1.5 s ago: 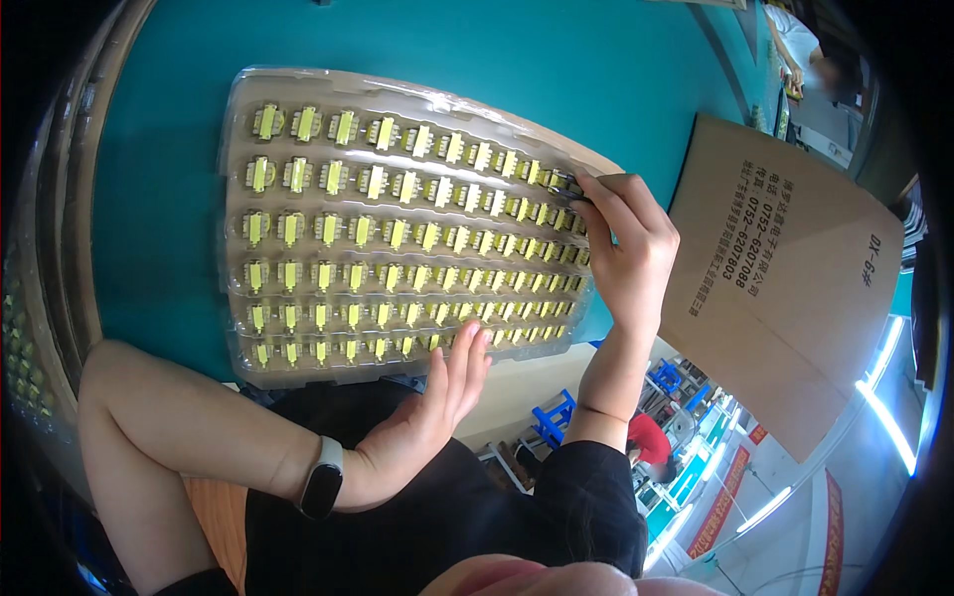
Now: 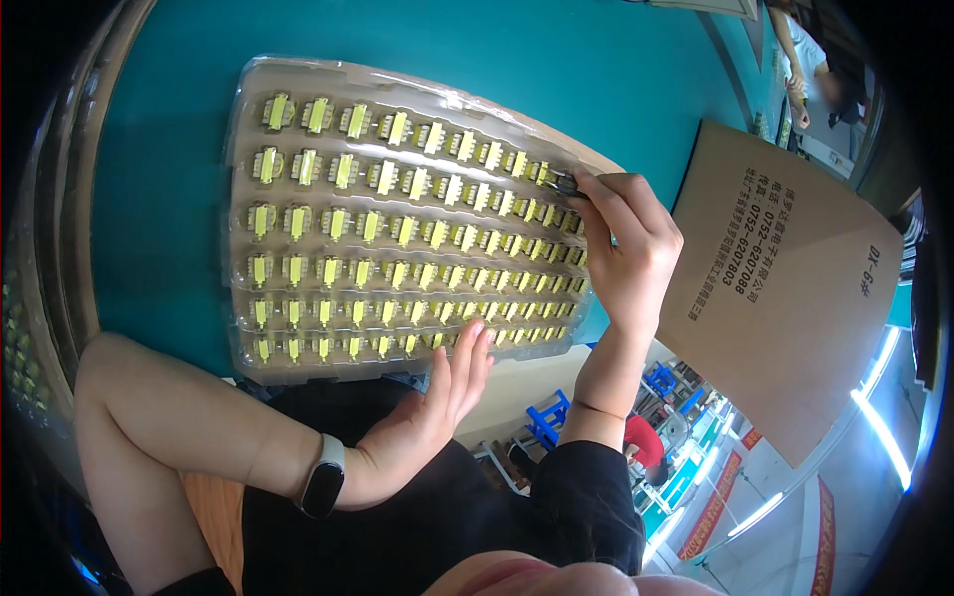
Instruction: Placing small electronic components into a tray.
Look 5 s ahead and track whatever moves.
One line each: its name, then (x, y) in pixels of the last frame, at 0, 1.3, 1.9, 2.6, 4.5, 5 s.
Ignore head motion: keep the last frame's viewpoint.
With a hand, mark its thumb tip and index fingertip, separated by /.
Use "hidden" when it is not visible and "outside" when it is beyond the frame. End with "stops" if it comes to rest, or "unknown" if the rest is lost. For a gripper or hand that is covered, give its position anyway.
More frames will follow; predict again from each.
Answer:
small metal snips with yellow handle: (587, 189) (578, 223) (576, 220) (575, 224) (560, 256) (542, 280)
right hand: (580, 199)/(580, 176) (572, 236)/(569, 207) (569, 231)/(566, 204) (569, 233)/(564, 209) (553, 270)/(553, 244) (528, 304)/(526, 271)

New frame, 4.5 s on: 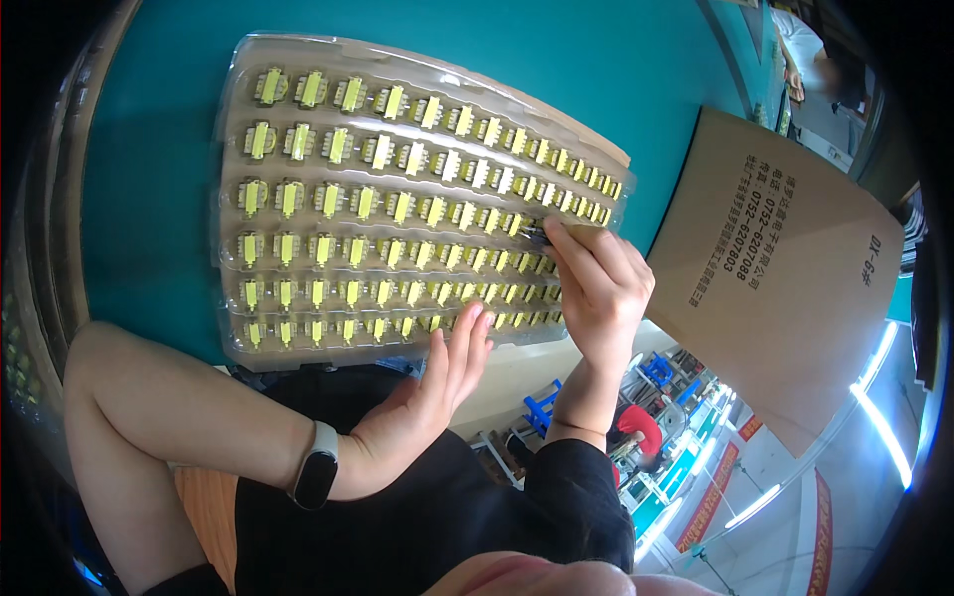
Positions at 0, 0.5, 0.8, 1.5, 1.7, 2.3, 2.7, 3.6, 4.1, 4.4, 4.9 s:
small metal snips with yellow handle: (560, 235) (543, 260) (546, 262) (555, 266) (554, 267) (535, 297) (535, 300) (536, 305) (536, 307) (523, 317) (534, 319)
left hand: (411, 367)/(483, 334) (412, 370)/(483, 334) (429, 374)/(482, 335) (413, 367)/(483, 334) unknown
right hand: (554, 250)/(554, 223) (528, 285)/(526, 249) (530, 284)/(529, 252) (550, 287)/(545, 256) (548, 287)/(540, 255) (515, 314)/(517, 282) (523, 314)/(520, 287) unknown

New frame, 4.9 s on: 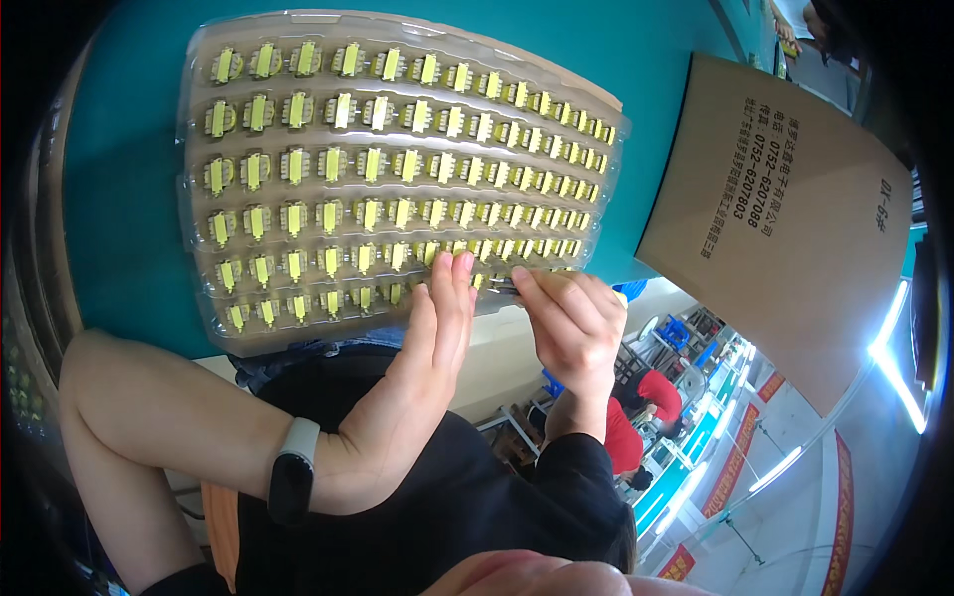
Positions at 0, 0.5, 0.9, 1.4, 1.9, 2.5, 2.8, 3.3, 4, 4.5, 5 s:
small metal snips with yellow handle: (534, 280) (530, 279) (530, 280) (595, 242) (582, 101) (561, 99) (557, 96) (564, 107) (556, 100) (543, 89) (542, 89)
right hand: (524, 300)/(517, 274) (524, 302)/(515, 274) (525, 302)/(515, 276) (570, 250)/(572, 213) (560, 101)/(560, 63) (555, 113)/(547, 88) (543, 115)/(536, 89) (553, 120)/(546, 91) (549, 121)/(539, 94) (538, 109)/(522, 78) (544, 108)/(528, 83)

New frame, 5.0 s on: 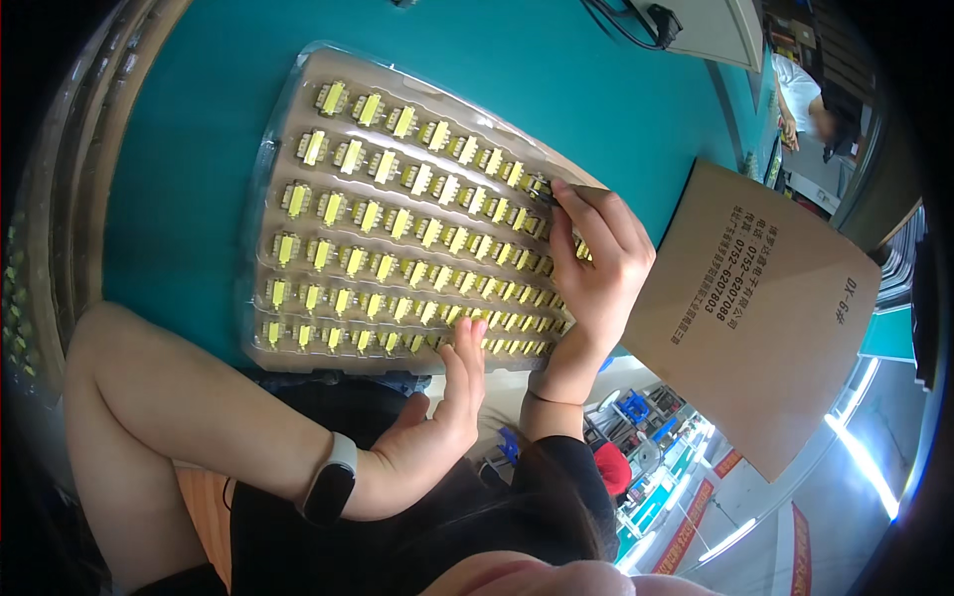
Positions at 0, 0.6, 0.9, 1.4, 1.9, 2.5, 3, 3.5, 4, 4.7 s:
small metal snips with yellow handle: (572, 197) (563, 231) (557, 227) (553, 231) (581, 240) (569, 236) (575, 241) (565, 239) stops
left hand: (419, 374)/(472, 341) (427, 375)/(472, 341) (436, 381)/(471, 340) (438, 388)/(467, 341) stops
right hand: (569, 211)/(564, 191) (548, 240)/(547, 214) (545, 243)/(542, 214) (538, 246)/(535, 221) (561, 252)/(564, 227) (559, 252)/(556, 222) (558, 252)/(563, 230) (557, 260)/(553, 229) (555, 251)/(556, 229) (557, 251)/(554, 231)

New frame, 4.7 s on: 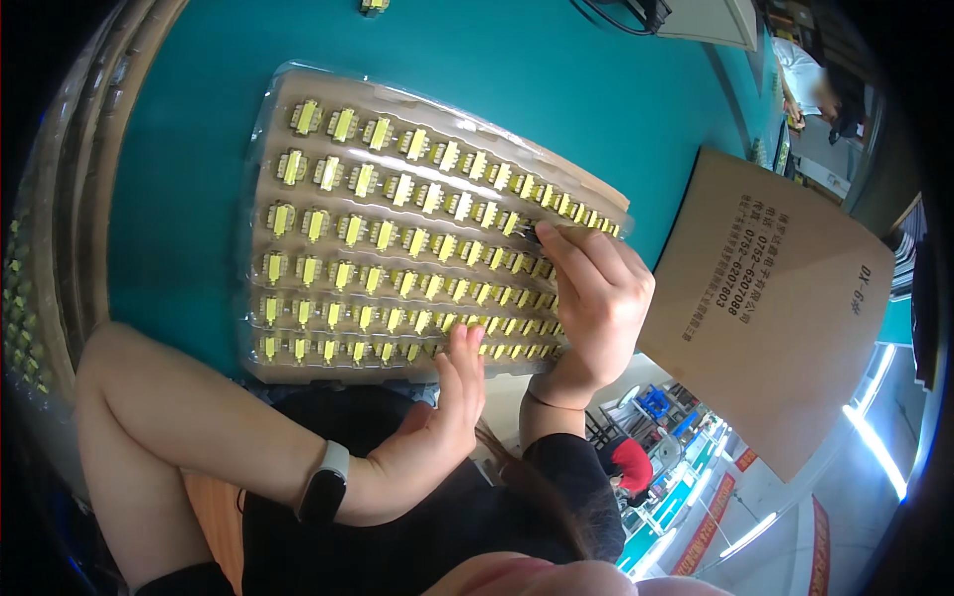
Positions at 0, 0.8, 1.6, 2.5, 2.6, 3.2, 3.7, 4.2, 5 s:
small metal snips with yellow handle: (558, 237) (539, 256) (552, 266) (559, 264) (552, 264) (558, 269) (531, 297) (529, 298) (539, 298)
right hand: (554, 250)/(548, 229) (534, 284)/(521, 247) (539, 282)/(539, 257) (548, 284)/(543, 259) (547, 289)/(541, 260) (547, 295)/(543, 264) (522, 317)/(515, 289) (520, 323)/(512, 288) (532, 316)/(526, 290)

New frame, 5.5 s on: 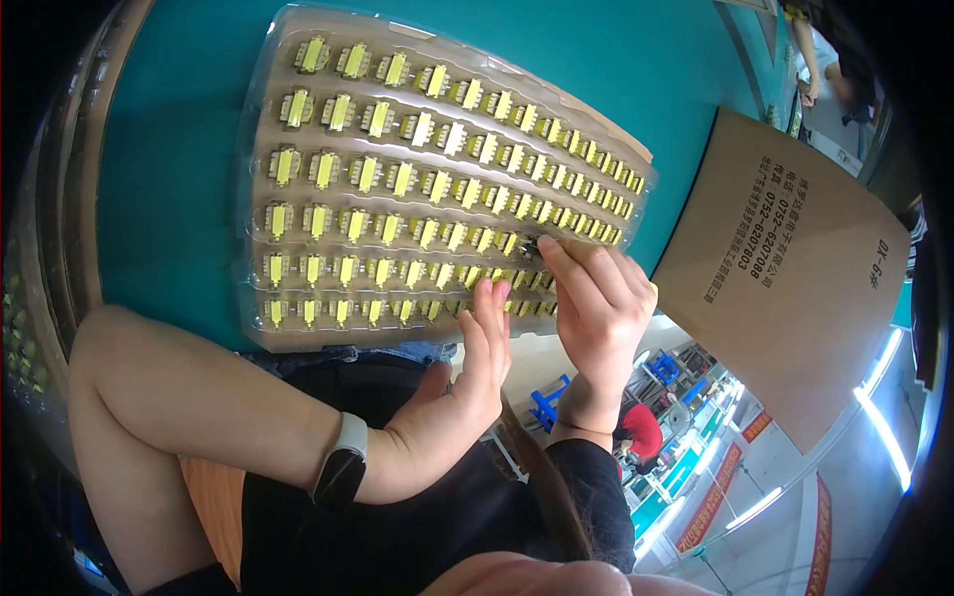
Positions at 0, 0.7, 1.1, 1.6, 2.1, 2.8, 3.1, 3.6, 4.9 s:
small metal snips with yellow handle: (562, 250) (560, 253) (555, 279) (536, 282) (549, 288) (545, 289) (543, 286) (541, 287) (533, 313)
left hand: (445, 346)/(491, 307) (448, 349)/(490, 307) (447, 381)/(477, 320) (449, 376)/(464, 313) (450, 370)/(468, 311) unknown
right hand: (555, 265)/(549, 242) (554, 277)/(546, 247) (549, 302)/(541, 266) (529, 309)/(520, 271) (545, 307)/(536, 279) (545, 311)/(534, 279) (535, 301)/(531, 281) (532, 302)/(528, 282) (524, 332)/(516, 307)

